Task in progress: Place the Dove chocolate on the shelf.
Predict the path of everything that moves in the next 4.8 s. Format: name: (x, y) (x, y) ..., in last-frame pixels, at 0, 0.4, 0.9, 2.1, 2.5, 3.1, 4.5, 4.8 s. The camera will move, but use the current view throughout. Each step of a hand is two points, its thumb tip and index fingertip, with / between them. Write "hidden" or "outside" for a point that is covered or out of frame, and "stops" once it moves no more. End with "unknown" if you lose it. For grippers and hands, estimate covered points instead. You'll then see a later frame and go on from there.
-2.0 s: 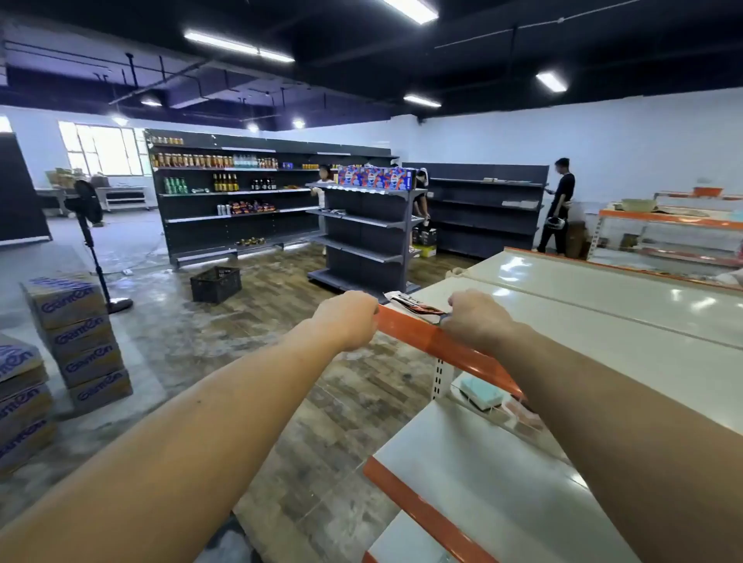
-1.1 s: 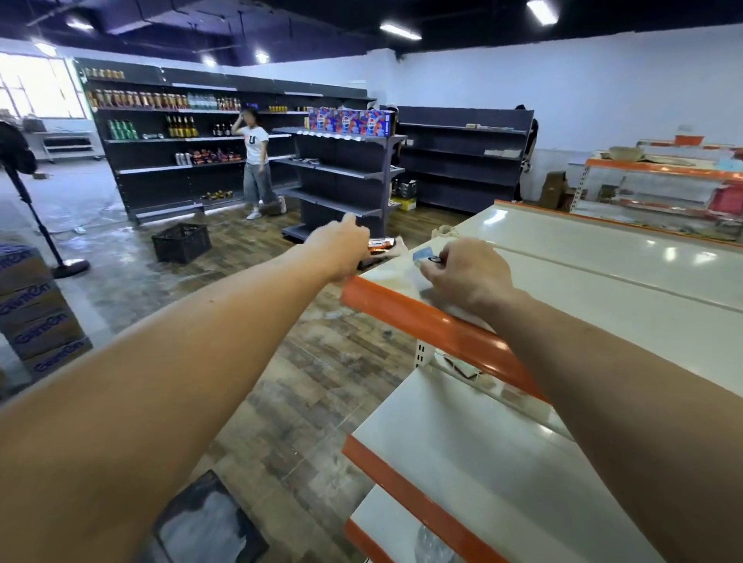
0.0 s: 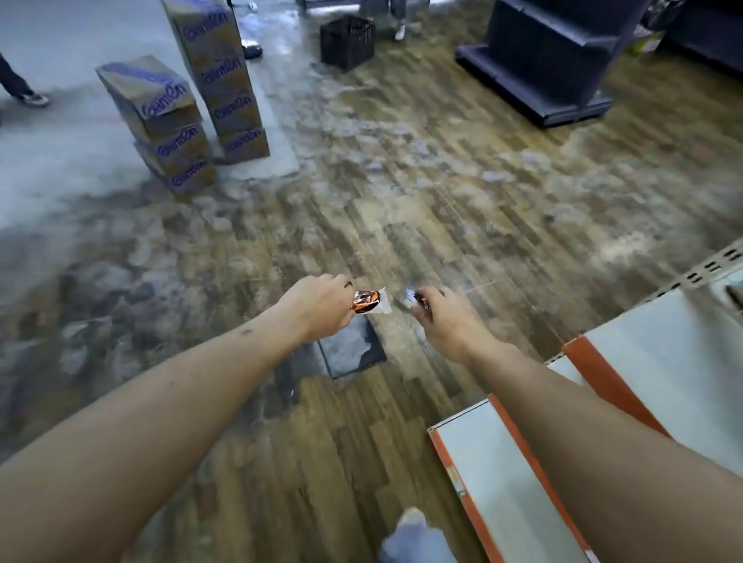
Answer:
white and orange Dove bar: (367, 302) (372, 242) (365, 181) (440, 78) (452, 55) (464, 22) outside outside
light blue Dove bar: (416, 301) (409, 249) (398, 192) (471, 88) (477, 61) (486, 27) outside outside
left hand: (356, 303)/(348, 291) (369, 245)/(352, 247) (361, 188)/(361, 177) (423, 87)/(432, 76) (441, 60)/(447, 52) (456, 26)/(460, 19) outside outside
right hand: (414, 304)/(416, 296) (408, 247)/(416, 262) (398, 198)/(401, 189) (479, 94)/(477, 88) (484, 66)/(483, 59) (490, 30)/(492, 27) outside outside

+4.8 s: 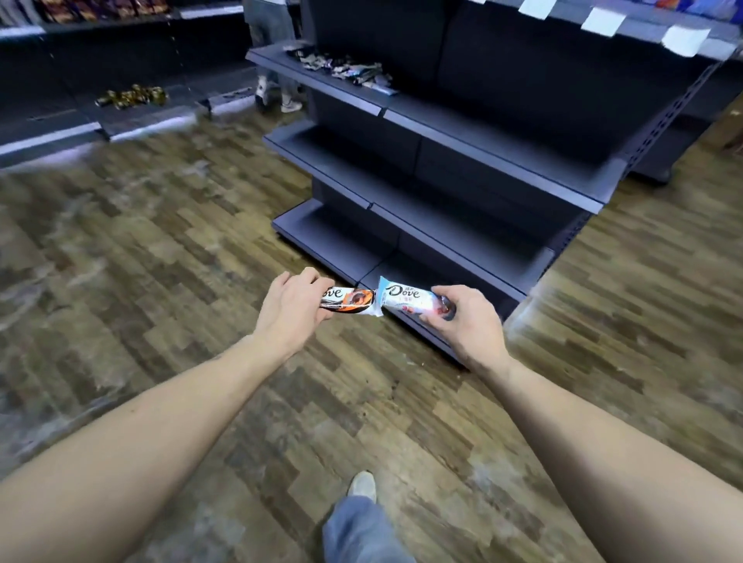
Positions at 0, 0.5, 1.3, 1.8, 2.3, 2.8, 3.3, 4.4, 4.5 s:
white and orange Dove bar: (346, 300) (358, 193) (406, 9) outside outside outside outside outside outside
light blue Dove bar: (412, 300) (409, 189) outside outside outside outside outside outside outside
left hand: (330, 317)/(328, 288) (345, 199)/(347, 179) (389, 16)/outside outside outside outside outside stops
right hand: (424, 312)/(431, 290) (417, 197)/(422, 185) (461, 9)/outside outside outside outside outside outside outside

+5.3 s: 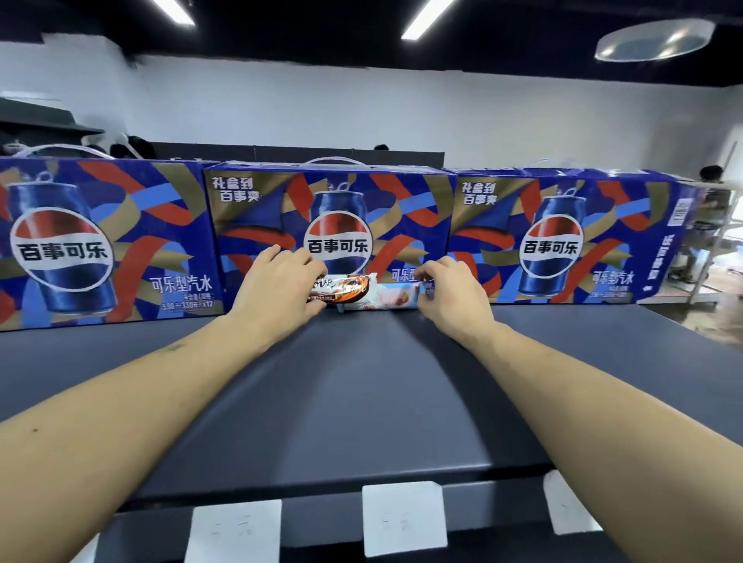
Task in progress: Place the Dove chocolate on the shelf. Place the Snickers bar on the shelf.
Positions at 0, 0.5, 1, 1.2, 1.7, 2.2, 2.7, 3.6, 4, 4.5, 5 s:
white and orange Dove bar: (340, 289) (413, 299) (466, 303) (476, 300) (477, 294) (482, 295) (480, 296) (466, 292) stops
left hand: (317, 303)/(315, 280) (399, 313)/(392, 287) (461, 310)/(449, 285) (466, 302)/(459, 281) (465, 299)/(458, 279) (465, 293)/(463, 278) (467, 300)/(460, 276) (398, 364)/(380, 352) outside/(300, 531) outside outside
right hand: (423, 291)/(419, 274) (493, 304)/(479, 289) (533, 300)/(518, 290) (545, 296)/(531, 299) (539, 291)/(526, 296) (533, 293)/(520, 298) (535, 295)/(524, 302) (477, 358)/(476, 360) outside/(438, 521) outside outside

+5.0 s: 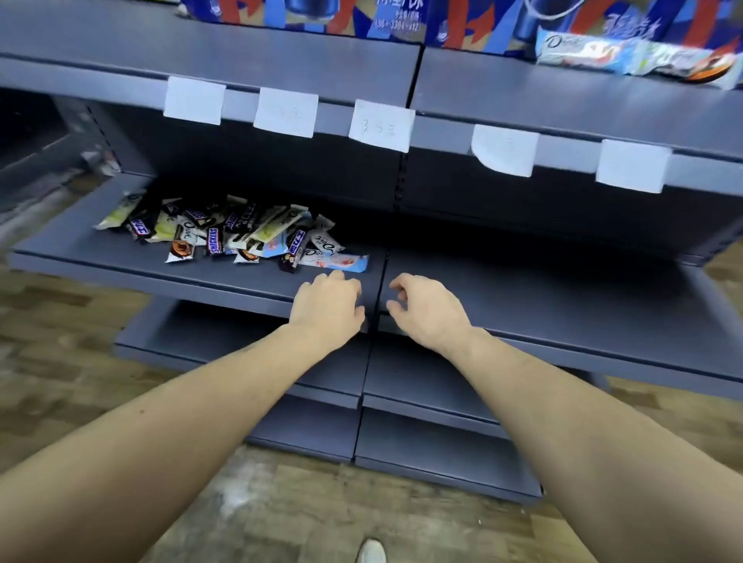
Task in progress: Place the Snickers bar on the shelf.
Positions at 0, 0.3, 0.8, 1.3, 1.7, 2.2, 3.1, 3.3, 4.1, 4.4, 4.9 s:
Snickers bar: (295, 246) (295, 246) (295, 246) (308, 241) (322, 266) (335, 288) (333, 284) (339, 289) (370, 321) (393, 328) (457, 357)
light blue Dove bar: (333, 261) (333, 261) (333, 261) (343, 274) (370, 285) (374, 287) (392, 278) (399, 280) (446, 295) (477, 302) (564, 303)
left hand: (362, 302)/(356, 290) (345, 292)/(337, 273) (322, 269)/(302, 238) (316, 278)/(313, 253) (344, 288)/(334, 264) (320, 288)/(333, 270) (329, 295)/(331, 274) (334, 296)/(335, 278) (393, 330)/(364, 287) (405, 335)/(394, 310) (460, 373)/(455, 343)
right hand: (392, 299)/(392, 285) (376, 289)/(377, 274) (339, 276)/(340, 252) (361, 285)/(359, 271) (398, 302)/(393, 280) (399, 310)/(391, 287) (415, 300)/(420, 277) (425, 304)/(428, 275) (491, 322)/(481, 283) (524, 330)/(514, 284) (617, 337)/(610, 279)

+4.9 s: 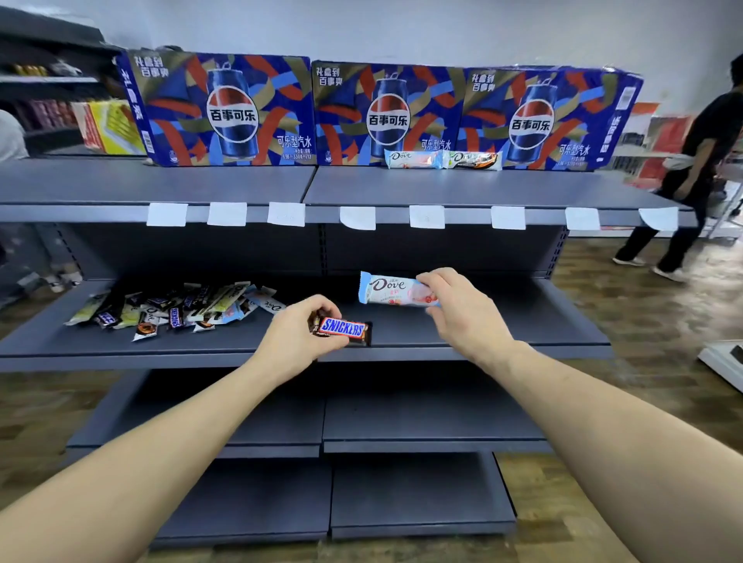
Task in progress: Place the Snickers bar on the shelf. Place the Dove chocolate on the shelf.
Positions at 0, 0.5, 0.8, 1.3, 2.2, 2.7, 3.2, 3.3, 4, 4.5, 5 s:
Snickers bar: (341, 329) (346, 259) (341, 203) (341, 165) (361, 164) (349, 167) (299, 165) (286, 166) (260, 162) stops
light blue Dove bar: (397, 290) (414, 228) (412, 191) (404, 164) (413, 167) (410, 166) (423, 162) stops
left hand: (347, 340)/(340, 322) (351, 271)/(345, 250) (340, 211)/(340, 196) (340, 166)/(340, 152) (363, 162)/(362, 151) (351, 165)/(349, 154) (297, 167)/(296, 153) (282, 168)/(281, 154) (249, 161)/(251, 147) (247, 150)/(250, 147) (224, 230)/(226, 218)
right hand: (433, 305)/(422, 275) (452, 242)/(440, 213) (444, 206)/(435, 177) (427, 171)/(420, 148) (435, 165)/(426, 154) (428, 165)/(423, 154) (370, 152)/(366, 147) (350, 152)/(346, 150) (308, 157)/(306, 159) (288, 163)/(296, 162) (260, 244)/(271, 221)

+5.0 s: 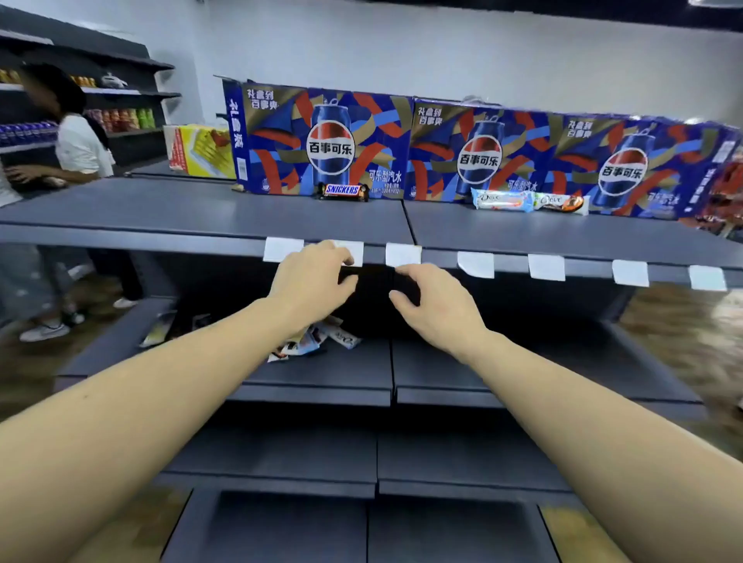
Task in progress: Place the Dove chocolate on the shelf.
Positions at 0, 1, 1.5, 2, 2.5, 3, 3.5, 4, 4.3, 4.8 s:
light blue Dove bar: (339, 334) (339, 334) (349, 344) (369, 358) (384, 366) (390, 359) (371, 360) (373, 373) (392, 363) (485, 297)
light blue Dove bar: (308, 342) (308, 342) (311, 332) (321, 345) (331, 352) (329, 357) (321, 358) (319, 362) (347, 375) (467, 356)
left hand: (356, 273)/(352, 258) (314, 358)/(311, 332) (307, 341)/(308, 329) (302, 352)/(306, 338) (321, 365)/(312, 349) (312, 372)/(311, 354) (305, 368)/(305, 347) (307, 373)/(302, 358) (337, 384)/(337, 363) (442, 369)/(445, 337)
right hand: (394, 290)/(399, 264) (342, 360)/(348, 339) (351, 352)/(360, 343) (368, 366)/(380, 358) (392, 375)/(398, 359) (383, 368)/(402, 361) (385, 363)/(375, 340) (380, 376)/(386, 362) (402, 371)/(405, 351) (503, 312)/(510, 285)

